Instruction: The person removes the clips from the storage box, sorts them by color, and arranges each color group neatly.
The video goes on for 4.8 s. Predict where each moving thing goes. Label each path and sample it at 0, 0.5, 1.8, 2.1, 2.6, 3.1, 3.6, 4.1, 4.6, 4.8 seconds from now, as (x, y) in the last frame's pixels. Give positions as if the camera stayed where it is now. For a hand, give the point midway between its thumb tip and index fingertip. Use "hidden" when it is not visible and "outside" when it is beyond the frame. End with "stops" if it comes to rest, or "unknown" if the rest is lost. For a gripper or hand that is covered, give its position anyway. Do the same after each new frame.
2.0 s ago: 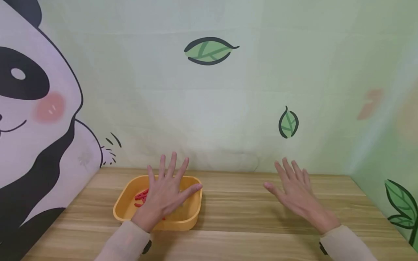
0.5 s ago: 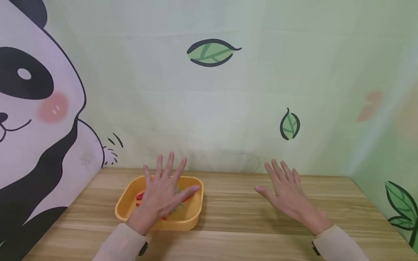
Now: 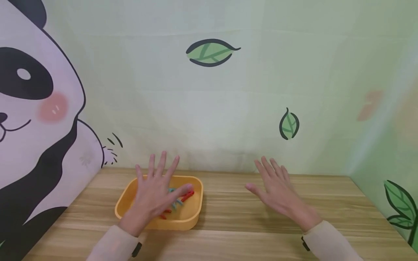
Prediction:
left hand: (185, 168) (174, 163) (147, 163) (142, 164) (137, 167) (134, 174) (131, 180) stops
right hand: (246, 168) (238, 168) (211, 169) (205, 170) (200, 172) (197, 173) (195, 173) (191, 176) (182, 182) (178, 184)

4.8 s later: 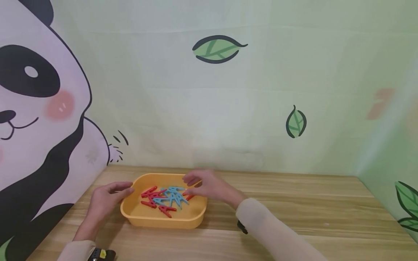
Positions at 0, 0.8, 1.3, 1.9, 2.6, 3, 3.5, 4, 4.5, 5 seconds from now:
blue clothespin: (180, 198) (180, 198) (177, 197) (177, 198) (174, 197) (170, 196) (171, 191) (185, 180) (201, 176) (219, 177)
right hand: (183, 183) (175, 191) (177, 195) (177, 197) (175, 194) (172, 192) (175, 186) (186, 178) (201, 175) (217, 176)

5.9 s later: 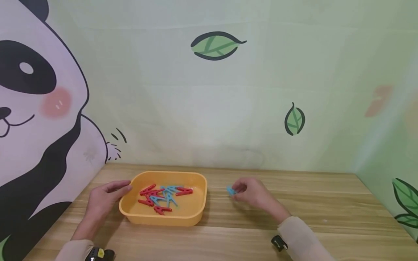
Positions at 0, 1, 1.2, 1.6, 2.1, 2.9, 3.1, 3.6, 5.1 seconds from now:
blue clothespin: (232, 191) (232, 199) (232, 199) (233, 199) stops
right hand: (228, 189) (229, 195) (229, 194) (229, 194) (230, 194) (209, 169) (201, 170) (184, 177) (168, 194)

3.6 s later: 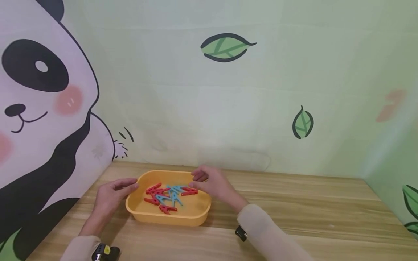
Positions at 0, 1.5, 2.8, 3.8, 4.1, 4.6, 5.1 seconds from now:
blue clothespin: (176, 199) (174, 196) (176, 188) (209, 183) (223, 184) (241, 187) (254, 193)
right hand: (190, 177) (173, 194) (178, 186) (207, 182) (218, 182) (236, 185) (248, 191)

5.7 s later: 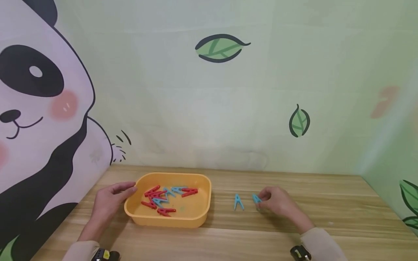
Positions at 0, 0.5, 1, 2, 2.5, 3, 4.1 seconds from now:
right hand: (251, 196) (253, 198) (252, 199) (232, 179) (211, 176) (192, 182) (170, 188)

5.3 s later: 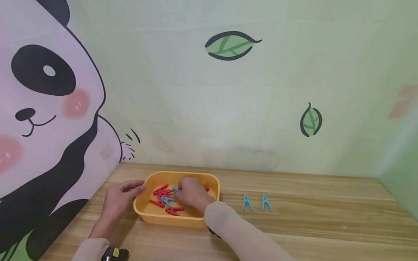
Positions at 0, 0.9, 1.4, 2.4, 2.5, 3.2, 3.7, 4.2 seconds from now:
blue clothespin: (176, 191) (176, 194) (182, 190) (204, 180) (208, 180) (240, 176) (257, 180) (266, 186)
right hand: (176, 190) (180, 191) (185, 188) (205, 180) (209, 180) (237, 175) (252, 180) (261, 185)

